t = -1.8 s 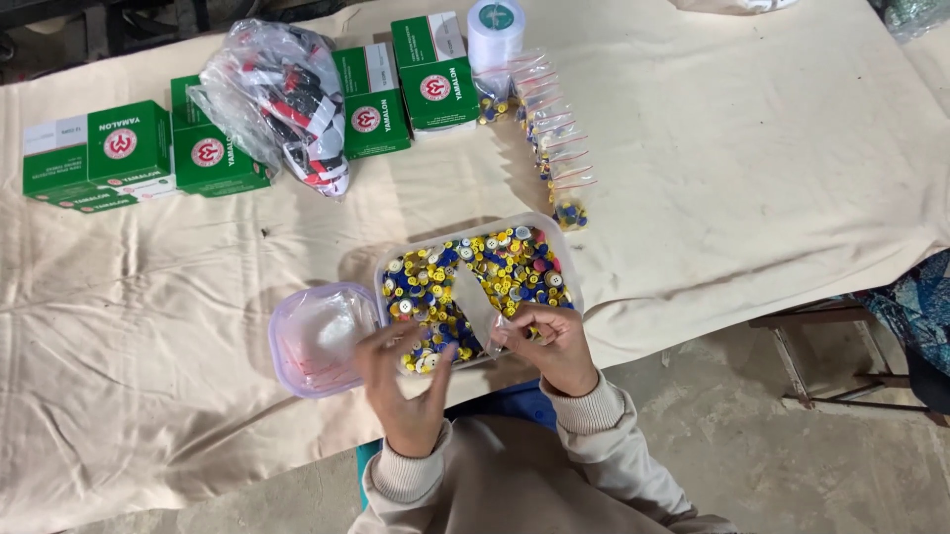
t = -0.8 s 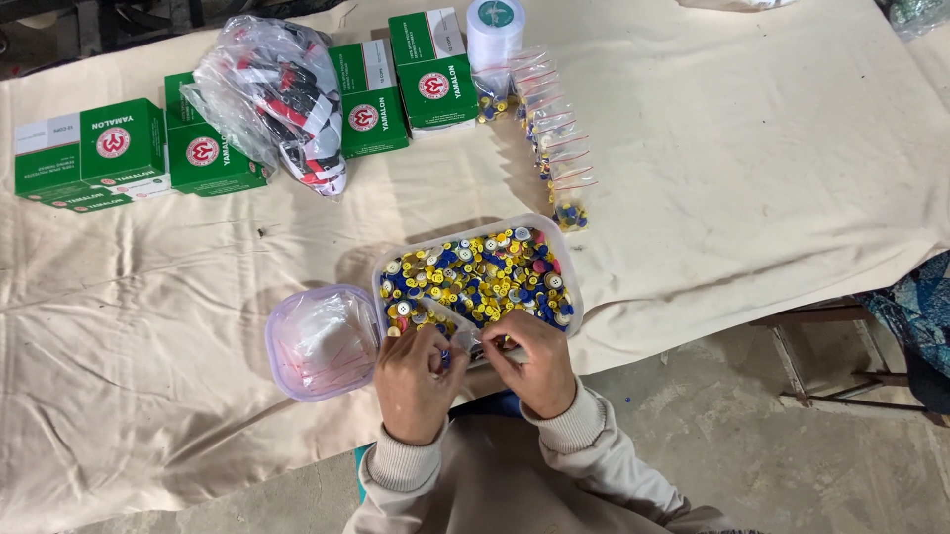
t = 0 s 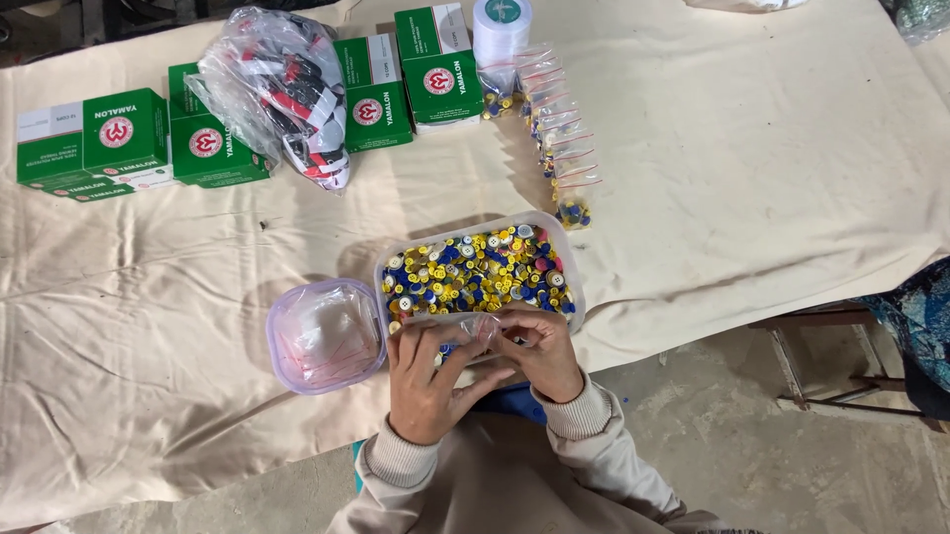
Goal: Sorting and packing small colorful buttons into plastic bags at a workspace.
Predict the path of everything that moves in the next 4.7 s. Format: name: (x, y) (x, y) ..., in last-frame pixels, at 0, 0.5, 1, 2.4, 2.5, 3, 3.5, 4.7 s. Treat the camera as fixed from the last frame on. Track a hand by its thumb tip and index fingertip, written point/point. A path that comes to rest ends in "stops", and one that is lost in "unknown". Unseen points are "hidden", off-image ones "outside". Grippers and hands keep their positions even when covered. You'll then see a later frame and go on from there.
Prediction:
small clear zip bag: (453, 331) (469, 337) (481, 326) (453, 312) (458, 309) (474, 295) (445, 286) (478, 298)
yellow button: hidden hidden hidden (511, 300) (517, 286) (485, 287) hidden hidden
left hand: (512, 368)/(482, 338) (447, 319)/(465, 299) (497, 346)/(485, 312) (468, 322)/(437, 299) (471, 317)/(443, 292) (491, 305)/(466, 277) (453, 290)/(436, 272) (501, 298)/(481, 270)
right hand: (485, 333)/(484, 330) (479, 351)/(489, 327) (485, 335)/(497, 315) (513, 299)/(510, 298) (519, 287)/(515, 283) (493, 292)/(485, 277) (539, 271)/(545, 274) (489, 283)/(487, 276)

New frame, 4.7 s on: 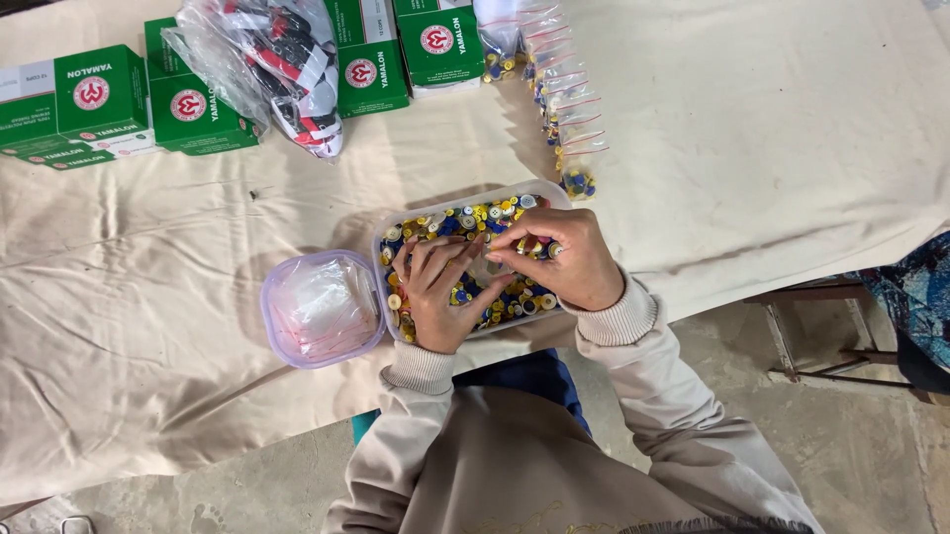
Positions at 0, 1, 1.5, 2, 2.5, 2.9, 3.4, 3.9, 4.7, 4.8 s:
blue button: hidden hidden (519, 229) (489, 247) hidden hidden hidden hidden hidden hidden
left hand: (504, 269)/(484, 239) (495, 261)/(462, 230) (493, 269)/(465, 238) stops
right hand: (493, 252)/(491, 245) (519, 262)/(524, 257) (517, 235)/(517, 225) (493, 249)/(483, 240) (551, 236)/(544, 231) (548, 222)/(562, 227) (542, 261)/(550, 254) (518, 253)/(518, 242) (505, 257)/(505, 246) (498, 258)/(497, 246)

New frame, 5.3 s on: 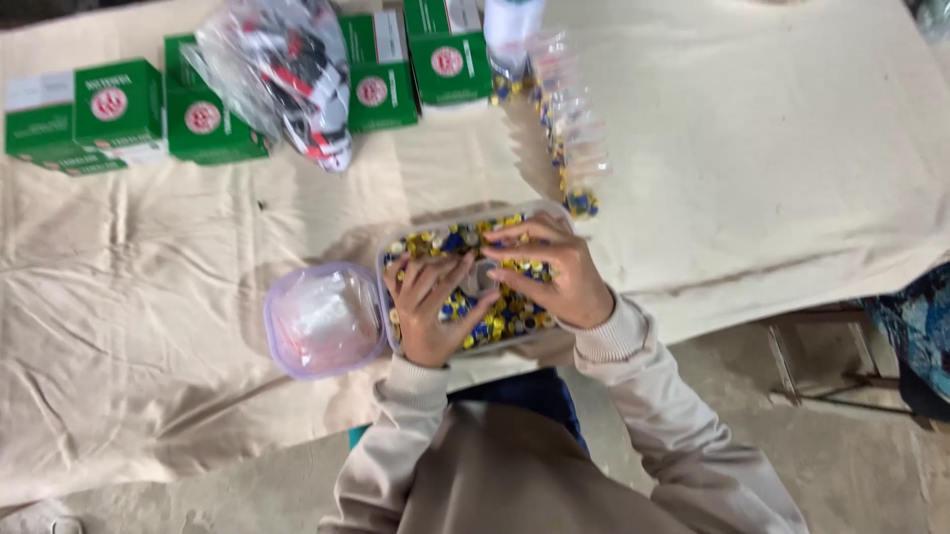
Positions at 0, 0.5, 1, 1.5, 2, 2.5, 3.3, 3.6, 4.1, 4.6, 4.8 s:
white button: hidden hidden hidden hidden hidden hidden hidden hidden (518, 261) (496, 269) (489, 269)
right hand: (492, 268)/(484, 251) (521, 266)/(516, 248) (515, 260)/(514, 251) (496, 270)/(491, 256) (490, 273)/(484, 256) (486, 268)/(479, 258) (522, 275)/(513, 257) (514, 276)/(514, 268) (514, 270)/(513, 252) (493, 282)/(491, 261) (494, 279)/(491, 246)

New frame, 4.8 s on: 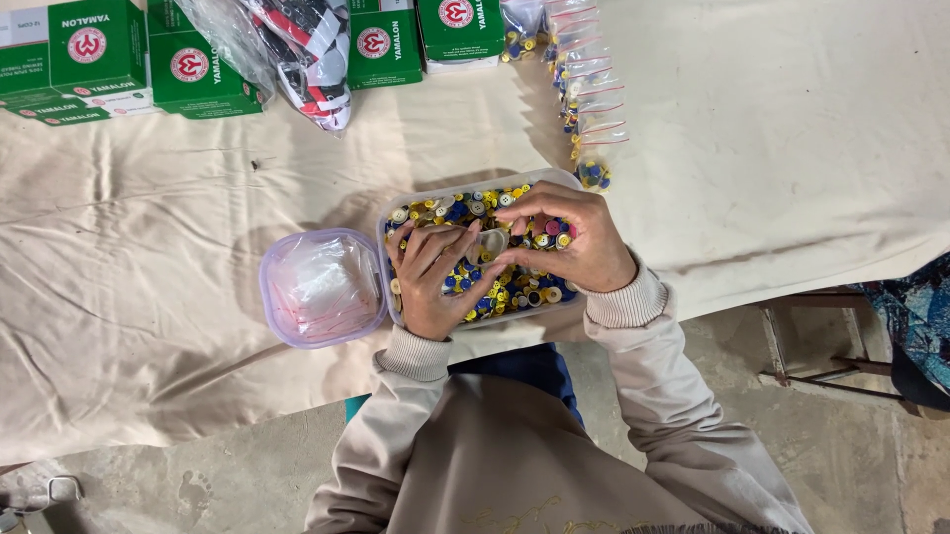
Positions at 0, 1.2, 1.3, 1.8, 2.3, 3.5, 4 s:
small clear zip bag: (488, 246) (475, 248) (475, 248) (476, 247) (465, 239) (473, 249) (476, 247)
left hand: (497, 259)/(478, 226) (491, 257)/(467, 224) (491, 260)/(466, 225) (491, 256)/(468, 225) (481, 246)/(456, 216) (493, 256)/(470, 226) (492, 256)/(467, 223)
right hand: (502, 252)/(500, 217) (520, 229)/(521, 222) (515, 238)/(518, 228) (484, 261)/(492, 239) (527, 203)/(526, 198) (488, 237)/(490, 221) (486, 234)/(493, 225)

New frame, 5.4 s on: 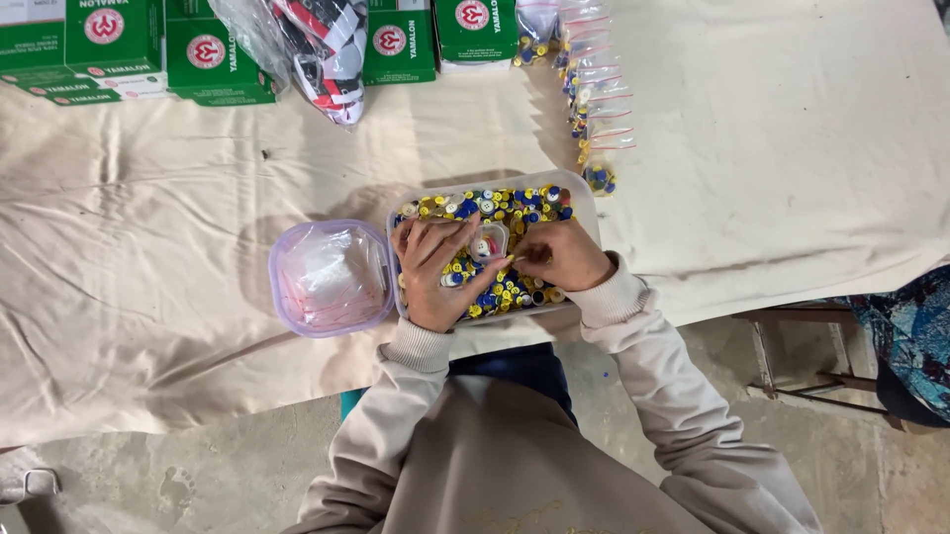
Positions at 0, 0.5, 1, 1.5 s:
yellow button: (512, 257) (519, 237) (505, 240) hidden
left hand: (505, 255)/(482, 215) (511, 259)/(490, 234) stops
right hand: (515, 262)/(516, 255) (514, 250)/(519, 237) (509, 248)/(506, 236) (572, 221)/(556, 206)

